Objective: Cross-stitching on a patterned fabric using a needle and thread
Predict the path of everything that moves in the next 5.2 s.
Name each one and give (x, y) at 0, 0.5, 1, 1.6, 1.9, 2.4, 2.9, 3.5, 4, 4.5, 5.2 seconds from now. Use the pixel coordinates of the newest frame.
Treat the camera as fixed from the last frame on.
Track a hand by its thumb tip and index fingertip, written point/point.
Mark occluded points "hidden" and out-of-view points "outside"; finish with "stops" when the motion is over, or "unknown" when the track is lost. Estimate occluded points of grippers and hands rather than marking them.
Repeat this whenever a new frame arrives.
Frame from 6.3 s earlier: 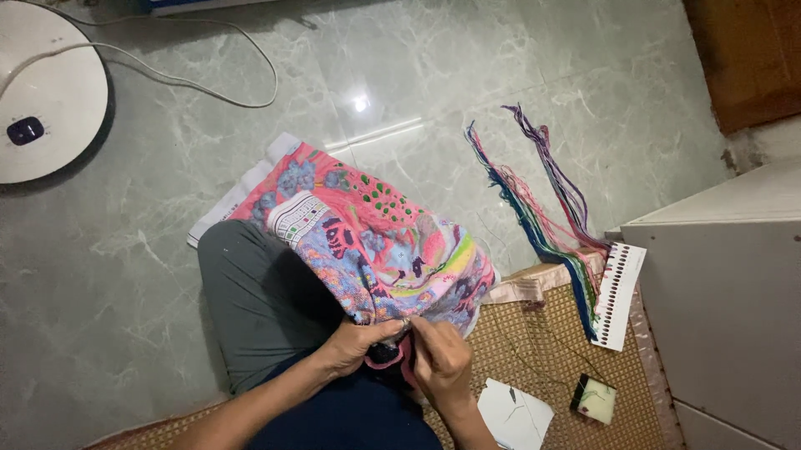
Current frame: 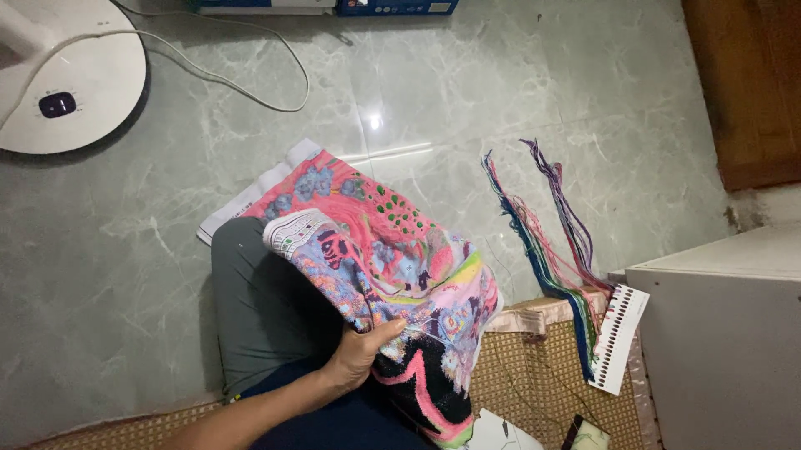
needle with white thread: hidden hidden hidden (419, 329) (444, 306) (676, 281) (436, 327) (411, 332) stops
left hand: (398, 329)/(399, 299) (401, 332)/(401, 301) (399, 328)/(399, 307) (403, 335)/(405, 319) (392, 328)/(399, 311) (391, 326)/(401, 316) (392, 331)/(400, 319) (395, 334)/(402, 322) (396, 335)/(401, 314) (395, 334)/(401, 316) (394, 335)/(404, 323)

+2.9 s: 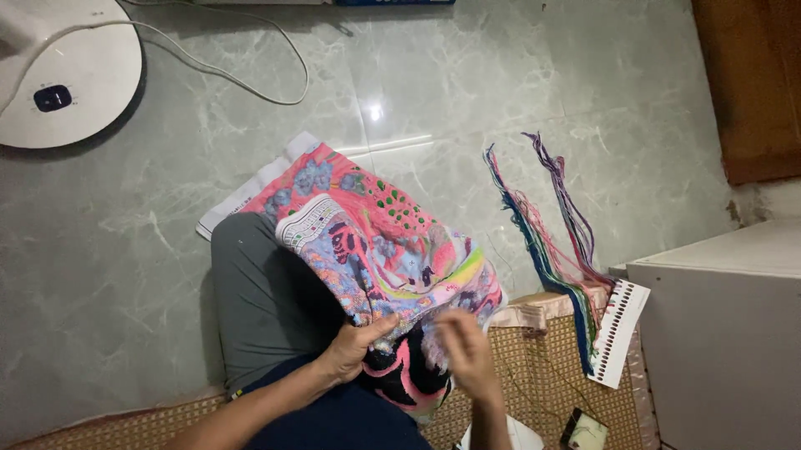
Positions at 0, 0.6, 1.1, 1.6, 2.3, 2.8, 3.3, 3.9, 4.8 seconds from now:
needle with white thread: (437, 320) (412, 324) (411, 324) (410, 324) (408, 325) (407, 326) (414, 331) (416, 328) (464, 384)
left hand: (393, 324)/(402, 312) (396, 327)/(403, 315) (397, 328)/(402, 307) (396, 327)/(402, 309) (395, 327)/(405, 315) (398, 329)/(408, 317) (399, 331)/(405, 316) (402, 330)/(408, 314) (411, 345)/(411, 319)
right hand: (443, 326)/(438, 323) (418, 338)/(415, 324) (417, 340)/(415, 325) (417, 340)/(413, 325) (415, 336)/(413, 326) (413, 335)/(411, 328) (420, 337)/(421, 335) (424, 339)/(422, 330) (410, 352)/(415, 350)

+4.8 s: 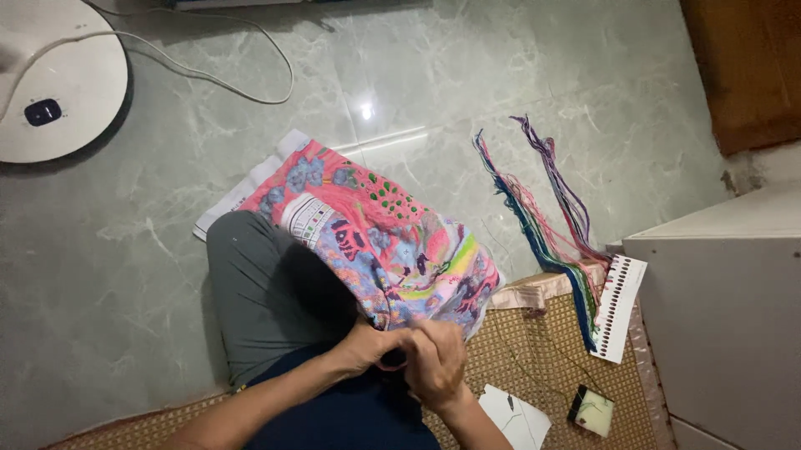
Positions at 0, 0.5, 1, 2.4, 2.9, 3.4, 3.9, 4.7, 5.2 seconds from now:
needle with white thread: (467, 370) (486, 389) (449, 328) (414, 311) stops
left hand: (410, 332)/(409, 307) (400, 317)/(405, 307) (397, 320)/(406, 309) (395, 318)/(402, 310) (395, 319)/(401, 307) (398, 321)/(401, 298) stops
right hand: (407, 338)/(412, 335) (579, 423)/(578, 422) (463, 340)/(461, 329) (419, 322)/(417, 310) (422, 321)/(417, 309) (421, 322)/(417, 308) (420, 317)/(419, 313) stops

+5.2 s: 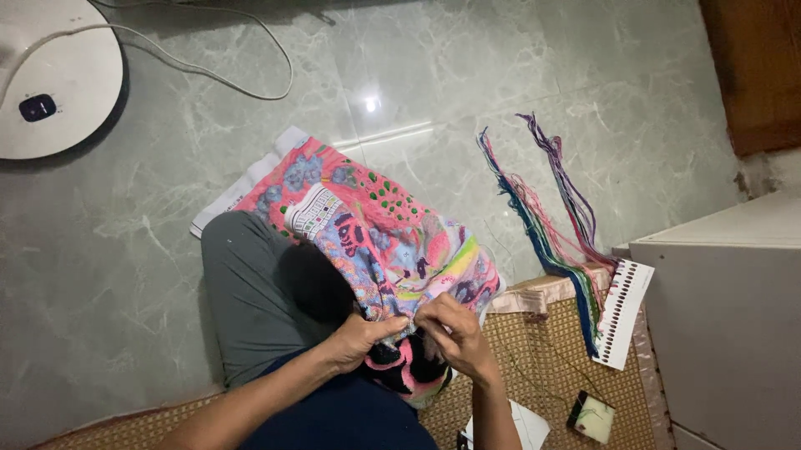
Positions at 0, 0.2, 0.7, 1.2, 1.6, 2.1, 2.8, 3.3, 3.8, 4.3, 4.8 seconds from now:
needle with white thread: (413, 319) (414, 315) (422, 318) (418, 323) (423, 316) hidden hidden hidden (644, 387) (413, 309) (408, 320)
right hand: (420, 324)/(417, 320) (419, 320)/(419, 310) (421, 335)/(427, 304) (423, 324)/(423, 328) (426, 326)/(430, 304) (407, 330)/(408, 318) (405, 335)/(407, 317) unknown

